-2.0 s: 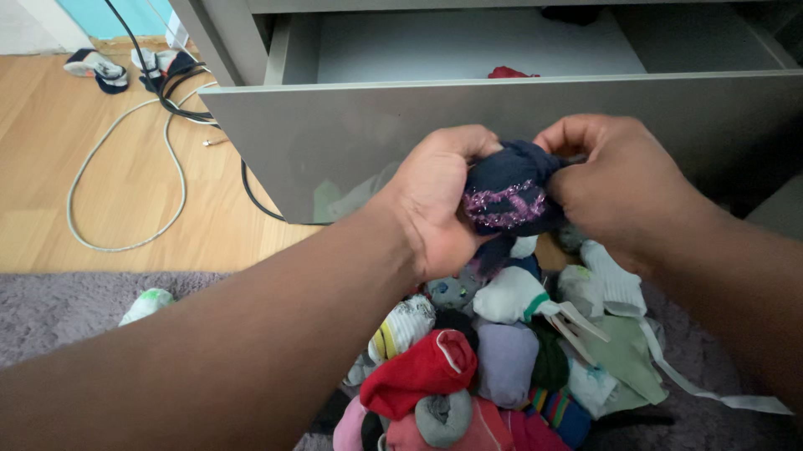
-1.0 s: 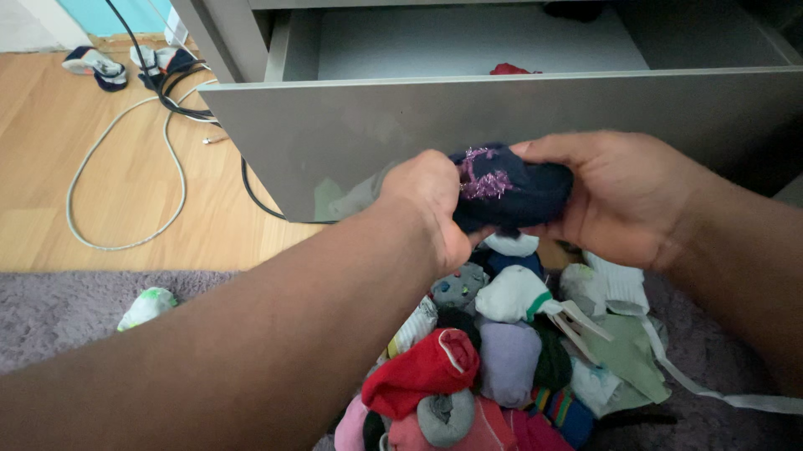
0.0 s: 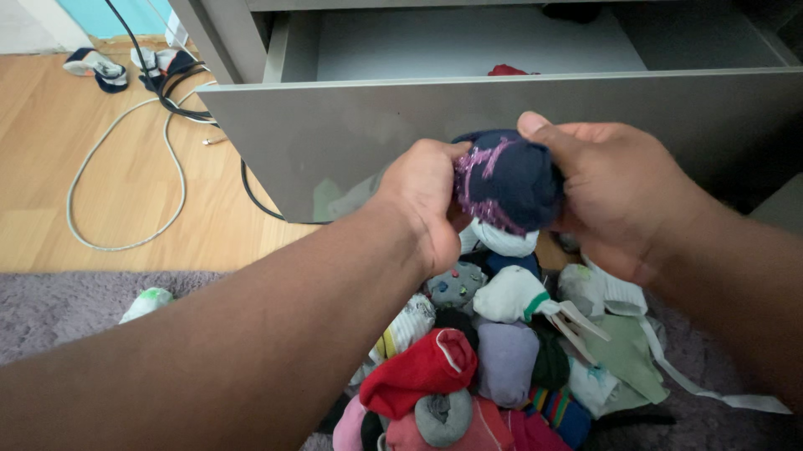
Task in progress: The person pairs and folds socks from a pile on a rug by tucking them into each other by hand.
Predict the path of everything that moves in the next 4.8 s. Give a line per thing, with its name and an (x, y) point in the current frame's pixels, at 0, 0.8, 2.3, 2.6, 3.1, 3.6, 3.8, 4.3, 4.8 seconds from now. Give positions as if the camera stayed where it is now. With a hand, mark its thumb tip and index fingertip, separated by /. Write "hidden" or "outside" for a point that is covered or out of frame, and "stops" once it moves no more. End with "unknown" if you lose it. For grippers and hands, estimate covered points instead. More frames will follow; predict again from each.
navy sock pair with purple glitter: (507, 182) (506, 197) (487, 33) hidden hidden hidden hidden hidden hidden
red sock with white trim: (420, 372) (420, 372) (420, 372) (420, 372) (438, 303) (490, 162) (477, 165) (479, 182) (408, 196)
left hand: (465, 146)/(476, 153) (495, 133)/(513, 147) (433, 159)/(438, 171) (424, 174)/(428, 183) (490, 182)/(463, 222) (462, 146)/(481, 157) (448, 155)/(468, 149) (444, 166)/(461, 167) (390, 184)/(409, 181)
right hand: (533, 115)/(501, 155) (523, 118)/(490, 169) outside (504, 260)/(500, 247) (465, 264)/(463, 270) (553, 152)/(551, 155) (538, 164)/(534, 171) (525, 177)/(522, 192) (613, 95)/(577, 115)

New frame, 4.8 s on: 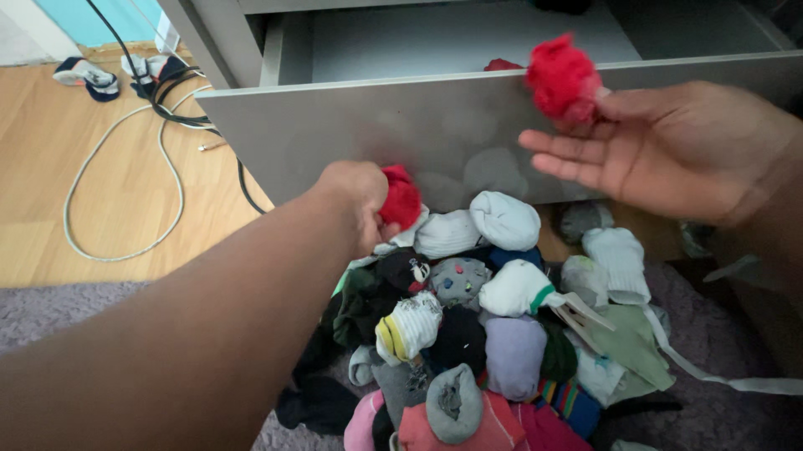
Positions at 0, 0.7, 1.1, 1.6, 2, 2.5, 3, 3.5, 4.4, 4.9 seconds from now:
red sock with white trim: (398, 197) (452, 275) stops
plain red sock: (563, 81) (483, 199) (471, 201) (501, 164) (480, 194) (483, 198) (467, 210) (500, 176) (480, 206) (434, 214)
left hand: (381, 185)/(400, 181) (475, 174)/(475, 189) (429, 178)/(449, 191) (396, 170)/(409, 171) (385, 167)/(398, 176) (452, 179)/(451, 204) (484, 166)/(486, 178) (451, 194)/(440, 194) (492, 173)/(473, 181) (414, 189)/(427, 187)
right hand: (597, 89)/(563, 110) (494, 213)/(488, 173) (483, 206)/(473, 197) (551, 159)/(532, 159) (524, 181)/(507, 182) (521, 170)/(512, 193) (506, 163)/(498, 190) (568, 108)/(554, 126) (517, 170)/(490, 121) (511, 319)/(482, 321)

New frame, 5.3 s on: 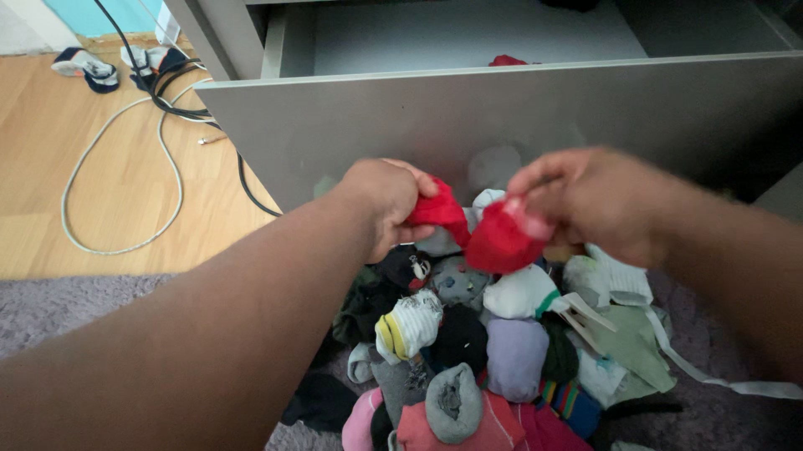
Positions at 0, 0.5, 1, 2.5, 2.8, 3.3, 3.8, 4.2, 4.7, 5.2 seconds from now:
red sock with white trim: (504, 238) (523, 207) (521, 223) (582, 253) (590, 236) (558, 228) (546, 227) (529, 229) (521, 188) (531, 187)
plain red sock: (439, 210) (488, 193) (485, 204) (501, 194) (521, 204) (498, 232) (486, 221) (498, 219) (479, 226) (457, 228)
left hand: (425, 187)/(435, 184) (498, 193)/(477, 173) (516, 201)/(495, 205) (492, 209)/(494, 209) (500, 200)/(492, 185) (509, 212)/(489, 202) (493, 192)/(487, 177) (514, 172)/(507, 185) (470, 144)/(470, 145) (456, 188)/(444, 175)
right hand: (517, 204)/(509, 204) (531, 172)/(523, 177) (529, 180)/(530, 180) (523, 178)/(522, 192) (551, 161)/(542, 172) (551, 144)/(535, 165) (550, 171)/(539, 161) (540, 169)/(534, 164) (533, 183)/(519, 197) (563, 180)/(569, 177)

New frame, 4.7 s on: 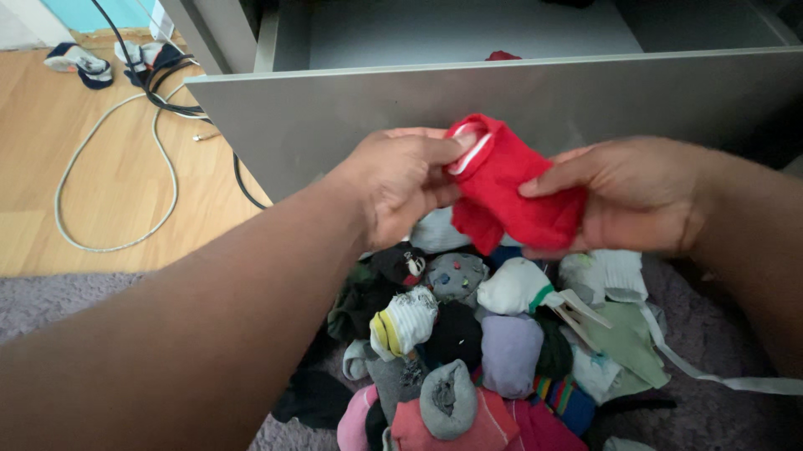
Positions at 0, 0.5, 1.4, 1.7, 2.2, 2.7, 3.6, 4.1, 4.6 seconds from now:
red sock with white trim: (514, 184) (523, 184) (516, 197) (505, 188) (523, 184) (521, 191) (486, 183) outside (461, 45)
plain red sock: (476, 223) (453, 225) (496, 232) hidden hidden hidden hidden hidden hidden
left hand: (466, 140)/(466, 142) (452, 185)/(440, 172) (484, 172)/(485, 162) (478, 148)/(508, 151) (500, 153)/(533, 155) (517, 142)/(540, 160) (470, 127)/(502, 136) (459, 190)/(462, 195) (473, 247)/(441, 230)
right hand: (529, 180)/(515, 193) (559, 176)/(566, 173) (541, 165)/(514, 166) (535, 161)/(500, 165) (539, 139)/(507, 145) (548, 137)/(528, 138) (513, 127)/(476, 158) outside outside

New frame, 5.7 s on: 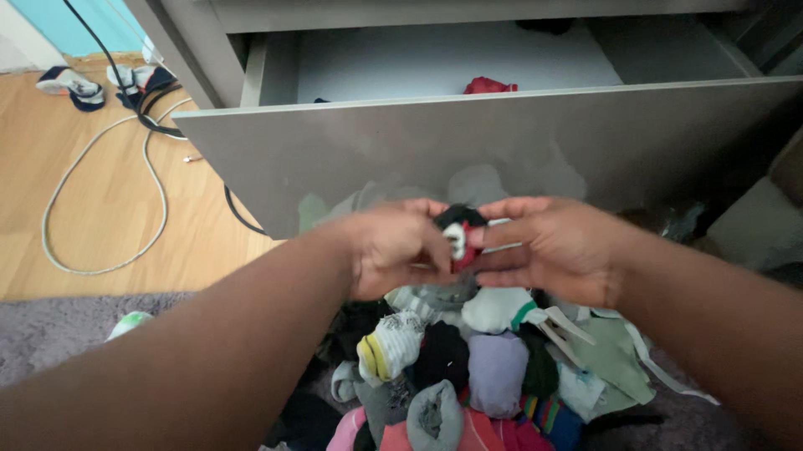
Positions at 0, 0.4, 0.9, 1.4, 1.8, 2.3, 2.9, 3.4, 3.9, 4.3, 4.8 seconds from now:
black and red sock with Disney lettering: (459, 236) (465, 232) (468, 232) (465, 214) (472, 215) (463, 209) (481, 208) (495, 197) (516, 199) (489, 203) (418, 215)
black sock with red and white cuff: hidden hidden hidden hidden hidden hidden hidden (437, 211) (455, 237) (474, 219) (499, 195)
left hand: (450, 261)/(466, 229) (449, 224)/(458, 210) (464, 242)/(467, 206) (457, 215)/(450, 196) (468, 213)/(472, 197) (446, 221)/(444, 208) (465, 210)/(453, 189) (435, 196)/(448, 204) (435, 147)/(453, 206) (485, 222)/(458, 217) (399, 197)/(415, 184)
right hand: (476, 228)/(466, 225) (479, 224)/(470, 224) (487, 213)/(482, 199) (479, 185)/(464, 201) (484, 211)/(483, 193) (478, 221)/(481, 189) (484, 220)/(482, 199) (506, 197)/(491, 199) (529, 174)/(509, 181) (492, 202)/(499, 201) (528, 170)/(532, 176)

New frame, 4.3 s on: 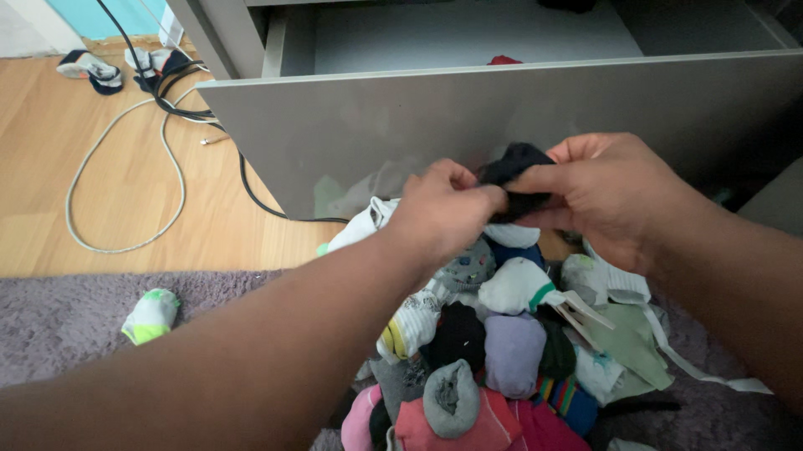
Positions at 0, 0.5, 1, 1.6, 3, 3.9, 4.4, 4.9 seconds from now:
black and red sock with Disney lettering: (514, 179) (440, 193) (459, 180) (491, 205) (495, 172) (483, 170) (502, 178) (521, 175)
black sock with red and white cuff: (497, 197) (525, 172) (553, 227) (528, 264) (567, 210) (554, 228) (561, 235) (618, 236)
left hand: (511, 199)/(480, 195) (420, 173)/(437, 161) (463, 172)/(470, 170) (503, 184)/(513, 181) (511, 134)/(514, 157) (472, 146)/(473, 158) (486, 167)/(484, 168) (420, 146)/(443, 150)
right hand: (519, 178)/(526, 177) (558, 145)/(561, 153) (512, 173)/(504, 173) (516, 199)/(504, 197) (555, 134)/(531, 144) (536, 151)/(532, 169) (538, 148)/(532, 156) (587, 154)/(590, 173)

